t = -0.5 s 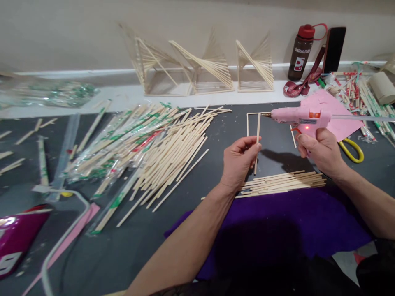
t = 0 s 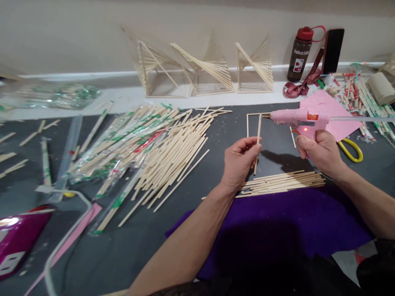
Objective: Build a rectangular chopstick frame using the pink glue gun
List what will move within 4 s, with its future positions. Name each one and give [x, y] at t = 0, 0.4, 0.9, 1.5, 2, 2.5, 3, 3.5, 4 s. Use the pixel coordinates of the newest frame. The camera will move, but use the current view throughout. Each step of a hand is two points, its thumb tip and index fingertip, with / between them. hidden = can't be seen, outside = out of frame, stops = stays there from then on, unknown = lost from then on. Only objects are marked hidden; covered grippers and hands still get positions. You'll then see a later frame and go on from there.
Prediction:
right hand: [295, 137]/[305, 158] [296, 138]/[305, 158] [294, 138]/[305, 158] [296, 139]/[305, 159] [299, 136]/[295, 137] [298, 138]/[293, 140] [298, 138]/[304, 156] [301, 138]/[305, 157] [300, 138]/[307, 157]

